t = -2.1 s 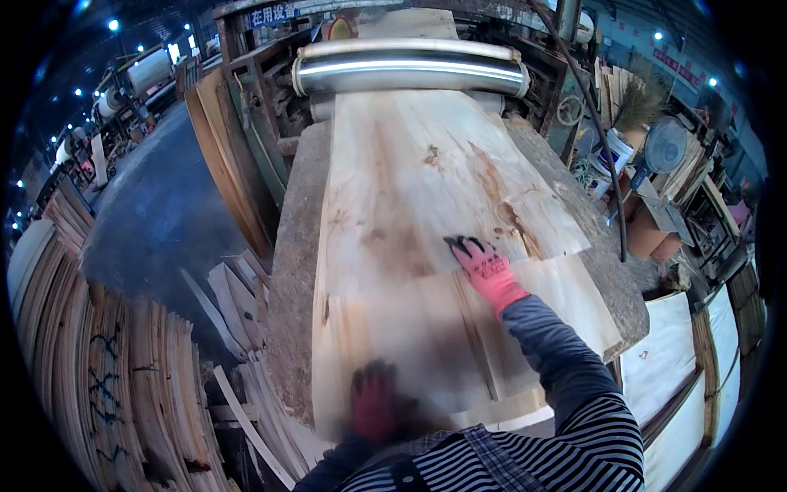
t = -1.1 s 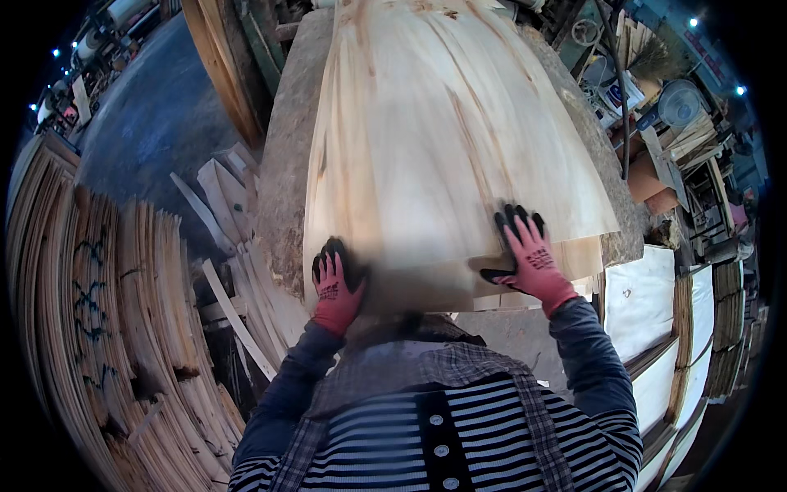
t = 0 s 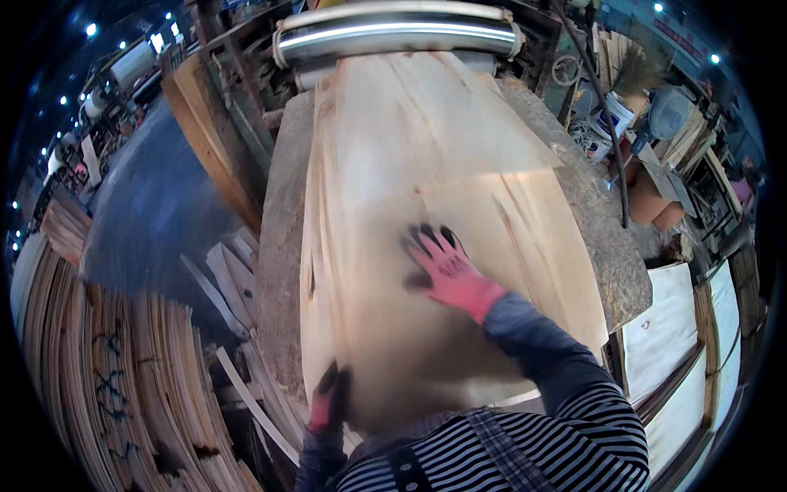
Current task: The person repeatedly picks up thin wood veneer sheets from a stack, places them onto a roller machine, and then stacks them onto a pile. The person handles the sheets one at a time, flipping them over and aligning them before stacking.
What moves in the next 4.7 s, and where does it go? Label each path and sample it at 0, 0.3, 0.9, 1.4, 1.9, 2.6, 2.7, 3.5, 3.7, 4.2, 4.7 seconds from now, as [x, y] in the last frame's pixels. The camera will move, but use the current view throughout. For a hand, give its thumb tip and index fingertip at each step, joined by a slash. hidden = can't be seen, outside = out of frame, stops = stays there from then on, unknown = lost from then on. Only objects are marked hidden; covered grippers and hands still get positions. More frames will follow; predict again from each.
tan wood veneer sheet: [449, 277] [434, 258] [407, 270] [417, 162] [398, 118] hidden hidden hidden hidden hidden hidden
pale wood veneer sheet: hidden hidden hidden [419, 339] [429, 265] [411, 310] [417, 303] [400, 111] [400, 111] hidden hidden
pale wood veneer sheet: hidden hidden hidden hidden hidden hidden hidden [435, 255] [435, 255] [447, 301] [400, 277]
left hand: [346, 372]/[342, 360] [366, 374]/[366, 346] [307, 358]/[319, 336] [339, 371]/[320, 351] [338, 370]/[321, 349] [298, 335]/[279, 297] [319, 360]/[305, 333] [341, 380]/[326, 363] [336, 376]/[328, 358] [335, 373]/[345, 356] [332, 378]/[322, 362]
right hand: [418, 291]/[416, 246] [498, 408]/[492, 364] [515, 409]/[512, 376] [441, 261]/[428, 231] [477, 374]/[475, 321] [559, 375]/[565, 330] [552, 374]/[560, 320] [448, 338]/[439, 285] [492, 398]/[485, 351] [491, 394]/[494, 346] [530, 339]/[553, 284]

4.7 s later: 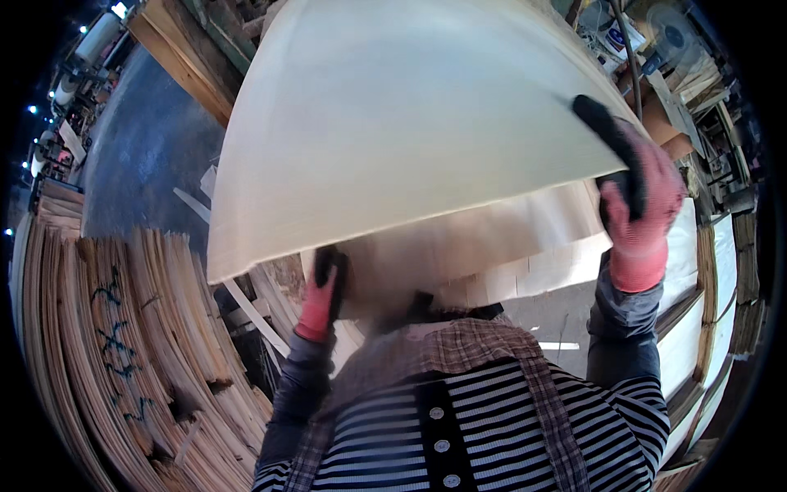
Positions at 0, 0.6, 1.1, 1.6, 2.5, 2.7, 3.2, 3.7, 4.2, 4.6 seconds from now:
pale wood veneer sheet: [412, 105] outside outside hidden hidden hidden hidden hidden hidden hidden
pale wood veneer sheet: [455, 252] [455, 252] [457, 111] [390, 109] outside outside hidden hidden hidden hidden
tan wood veneer sheet: hidden hidden [306, 117] [351, 109] [421, 101] [450, 106] [370, 121] [412, 6] outside outside
pale wood veneer sheet: hidden hidden hidden hidden hidden [321, 161] [321, 161] [321, 161] [443, 101] [442, 126]
left hand: [337, 270]/[325, 254] [336, 240]/[335, 232] [381, 171]/[395, 165] [260, 236]/[266, 208] [338, 223]/[343, 210] [422, 207]/[436, 184] [291, 249]/[288, 208] [381, 259]/[336, 236] [375, 247]/[368, 225] [362, 240]/[364, 206]
right hand: [576, 182]/[596, 117] [429, 122]/[431, 83] [556, 255]/[558, 213] [541, 267]/[545, 212] [486, 260]/[476, 195] [565, 250]/[570, 211] [533, 317]/[526, 268] [433, 113]/[417, 81] [508, 289]/[506, 234] [533, 256]/[526, 216]

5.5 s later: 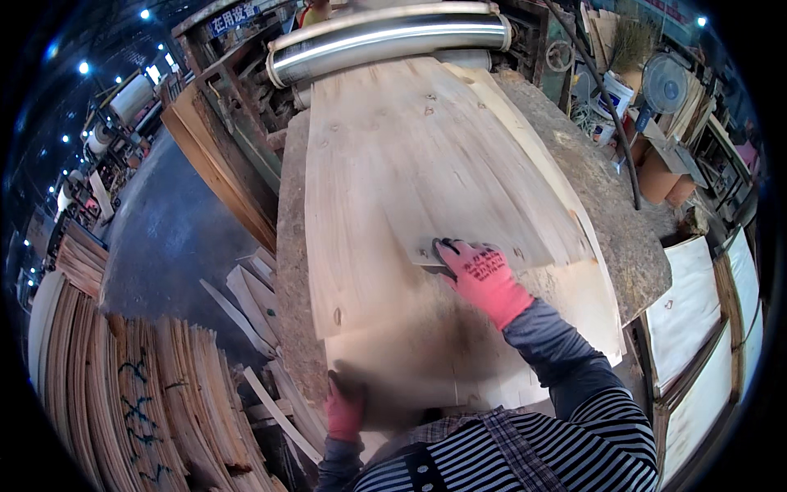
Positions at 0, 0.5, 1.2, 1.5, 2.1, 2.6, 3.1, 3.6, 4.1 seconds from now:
pale wood veneer sheet: [418, 191] [399, 111] hidden hidden hidden hidden hidden hidden hidden
gray-stained veneer sheet: [455, 351] [455, 351] [457, 304] [417, 333] [435, 180] [404, 103] hidden hidden hidden
gray-stained veneer sheet: hidden hidden hidden [389, 430] [389, 430] [389, 430] [422, 315] [338, 395] [416, 159]
left hand: [364, 390]/[327, 372] [343, 378]/[337, 363] [342, 353]/[337, 353] [286, 344]/[296, 332] [350, 389]/[323, 375] [343, 384]/[328, 367] [338, 377]/[331, 359] [289, 353]/[284, 326] [354, 389]/[326, 370]
right hand: [444, 281]/[439, 248] [465, 381]/[464, 336] [488, 392]/[497, 352] [503, 403]/[514, 366] [480, 275]/[475, 247] [456, 319]/[455, 281] [498, 420]/[504, 376] [518, 411]/[529, 375] [464, 251]/[464, 221]

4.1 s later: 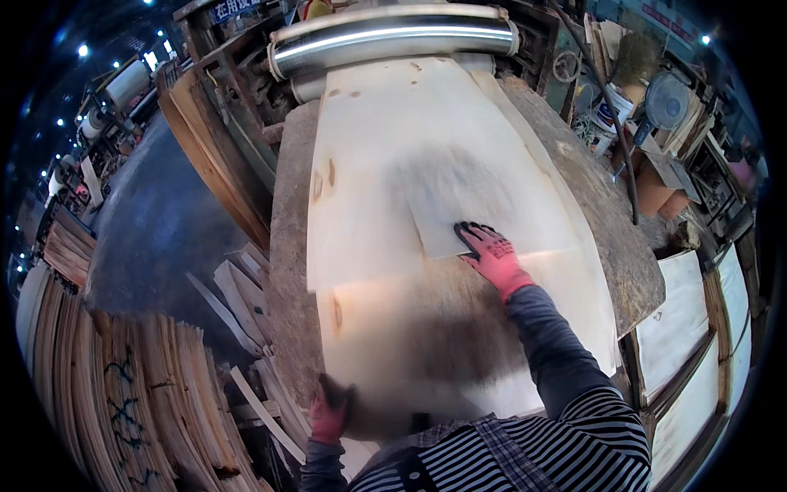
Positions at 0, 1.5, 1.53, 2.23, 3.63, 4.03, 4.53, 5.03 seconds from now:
gray-stained veneer sheet: [449, 332] [431, 170] [432, 161] hidden hidden hidden hidden hidden
pale wood veneer sheet: hidden [447, 338] [447, 338] [414, 329] [384, 115] hidden hidden hidden
pale wood veneer sheet: hidden hidden hidden hidden [447, 299] [380, 450] [458, 227] [419, 128]
left hand: [348, 398]/[319, 377] [331, 396]/[313, 380] [332, 398]/[314, 380] [278, 391]/[275, 353] [370, 383]/[367, 376] [307, 397]/[301, 357] [363, 384]/[343, 367] [366, 394]/[350, 376]
right hand: [463, 261]/[464, 230] [467, 264]/[468, 231] [462, 251]/[464, 219] [537, 405]/[533, 374] [483, 396]/[485, 353] [560, 440]/[581, 402] [494, 338]/[493, 305] [452, 271]/[457, 234]

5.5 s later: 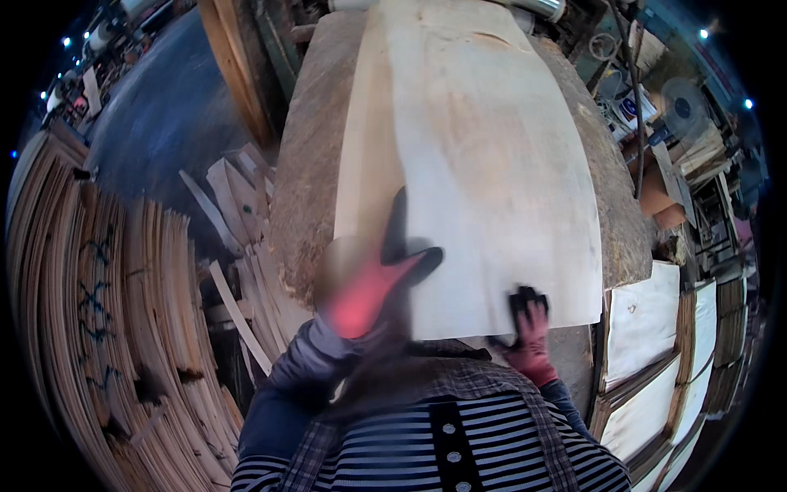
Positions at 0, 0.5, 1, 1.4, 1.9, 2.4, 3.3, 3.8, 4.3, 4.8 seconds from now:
pale wood veneer sheet: [492, 172] [503, 135] [457, 108] [422, 128] stops
bundle of veneer sheets: hidden hidden hidden hidden hidden hidden hidden hidden outside [216, 410]
left hand: [414, 271]/[399, 228] [358, 249]/[342, 208] [336, 278]/[329, 259] [292, 304]/[274, 286] outside unknown
right hand: [491, 343]/[514, 302] [511, 287]/[520, 251] [494, 299]/[498, 264] [442, 267]/[441, 221] [184, 387]/[117, 354] unknown

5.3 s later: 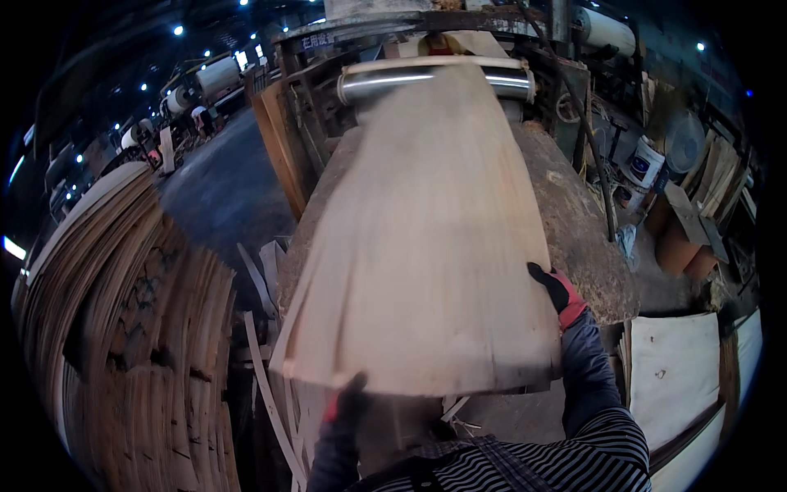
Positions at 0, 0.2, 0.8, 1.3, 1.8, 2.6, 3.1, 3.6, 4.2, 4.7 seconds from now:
bundle of veneer sheets: [430, 240] [393, 246] stops
left hand: [360, 381]/[363, 375] [382, 384]/[392, 382] unknown
right hand: [532, 270]/[527, 269] [542, 273]/[556, 251] [122, 449]/[74, 418] unknown

